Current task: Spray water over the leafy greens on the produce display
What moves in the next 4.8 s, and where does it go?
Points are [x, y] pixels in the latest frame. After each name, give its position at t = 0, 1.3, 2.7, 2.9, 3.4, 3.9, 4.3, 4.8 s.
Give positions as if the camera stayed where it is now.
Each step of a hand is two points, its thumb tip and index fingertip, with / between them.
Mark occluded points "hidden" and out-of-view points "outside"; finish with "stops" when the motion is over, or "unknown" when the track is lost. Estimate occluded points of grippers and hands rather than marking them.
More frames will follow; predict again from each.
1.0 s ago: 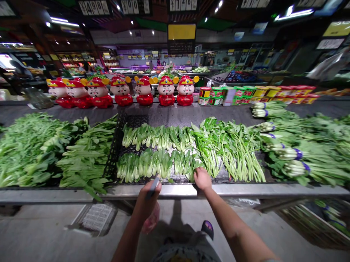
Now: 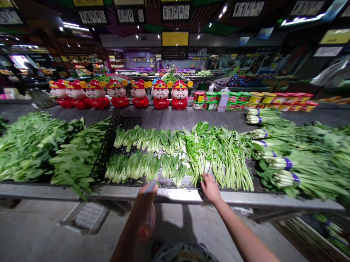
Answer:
clear pink spray bottle with grey trigger: hidden [161, 226] [189, 209] [194, 198] [198, 195] [207, 195] [212, 197] [215, 208]
right hand: [203, 181]/[200, 175] [208, 177]/[208, 175] [226, 175]/[223, 172] [226, 177]/[223, 175] [227, 177]/[224, 176] [227, 178]/[224, 176] [228, 178]/[224, 177] [229, 177]/[224, 173]

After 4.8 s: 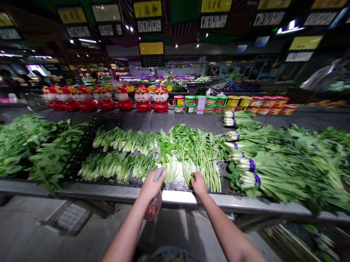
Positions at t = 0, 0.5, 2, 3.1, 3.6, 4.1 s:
clear pink spray bottle with grey trigger: [154, 203] [148, 223] [166, 201] [169, 173] [180, 174] [181, 179]
left hand: [166, 172]/[166, 176] [162, 188]/[162, 191] [180, 170]/[179, 170] [179, 150]/[178, 153] [193, 151]/[190, 157] [196, 156]/[193, 161]
right hand: [194, 178]/[192, 174] [207, 178]/[204, 176] [208, 181]/[208, 184] stops

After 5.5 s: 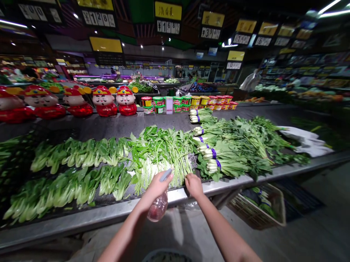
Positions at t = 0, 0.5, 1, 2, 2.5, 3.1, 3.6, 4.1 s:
clear pink spray bottle with grey trigger: [159, 204] [155, 215] [153, 215] [142, 223] [136, 228] [127, 232] [121, 234] [118, 243]
left hand: [174, 175]/[173, 177] [172, 182]/[170, 190] [172, 183]/[172, 189] [161, 187]/[157, 196] [151, 190]/[151, 195] [141, 192]/[142, 196] [134, 193]/[135, 195] [132, 196]/[131, 206]
right hand: [186, 178]/[186, 179] [187, 183]/[189, 187] [187, 184]/[189, 188] [187, 184]/[189, 188] [187, 184]/[189, 188] [186, 183]/[188, 187] [160, 191]/[158, 184] [158, 193]/[159, 189]

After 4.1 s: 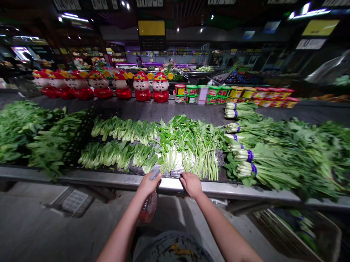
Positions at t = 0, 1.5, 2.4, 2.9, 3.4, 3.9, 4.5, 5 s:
clear pink spray bottle with grey trigger: [148, 205] [165, 174] [148, 165] [135, 168] [120, 181] [116, 179] [112, 179] [108, 196]
left hand: [161, 173]/[159, 181] [178, 146]/[177, 150] [159, 138]/[158, 144] [146, 141]/[147, 145] [135, 151]/[136, 158] [128, 150]/[132, 155] [126, 151]/[129, 157] [127, 166]/[127, 173]
right hand: [181, 177]/[181, 174] [181, 178]/[182, 176] [181, 177]/[181, 174] [173, 169]/[173, 166] [154, 166]/[156, 169] stops

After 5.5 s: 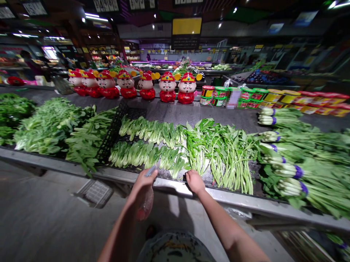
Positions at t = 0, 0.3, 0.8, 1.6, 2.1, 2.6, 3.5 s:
clear pink spray bottle with grey trigger: [145, 202] [143, 199] [147, 174] [140, 166] [135, 165] [126, 167] [117, 166]
left hand: [157, 170]/[156, 177] [154, 170]/[153, 174] [156, 147]/[156, 151] [150, 140]/[150, 145] [145, 141]/[145, 146] [137, 143]/[138, 147] [128, 142]/[129, 146]
right hand: [187, 172]/[187, 176] [187, 173]/[187, 176] [187, 172]/[187, 176] [185, 171]/[185, 175] [170, 167]/[170, 167] [165, 166]/[165, 166] [166, 166]/[166, 168]

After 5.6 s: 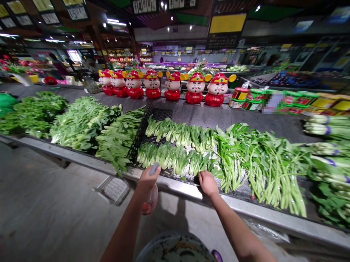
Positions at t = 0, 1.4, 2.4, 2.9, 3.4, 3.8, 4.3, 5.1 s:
clear pink spray bottle with grey trigger: hidden [154, 169] [141, 161] [138, 163] [134, 179] [133, 196] [132, 200] [139, 207]

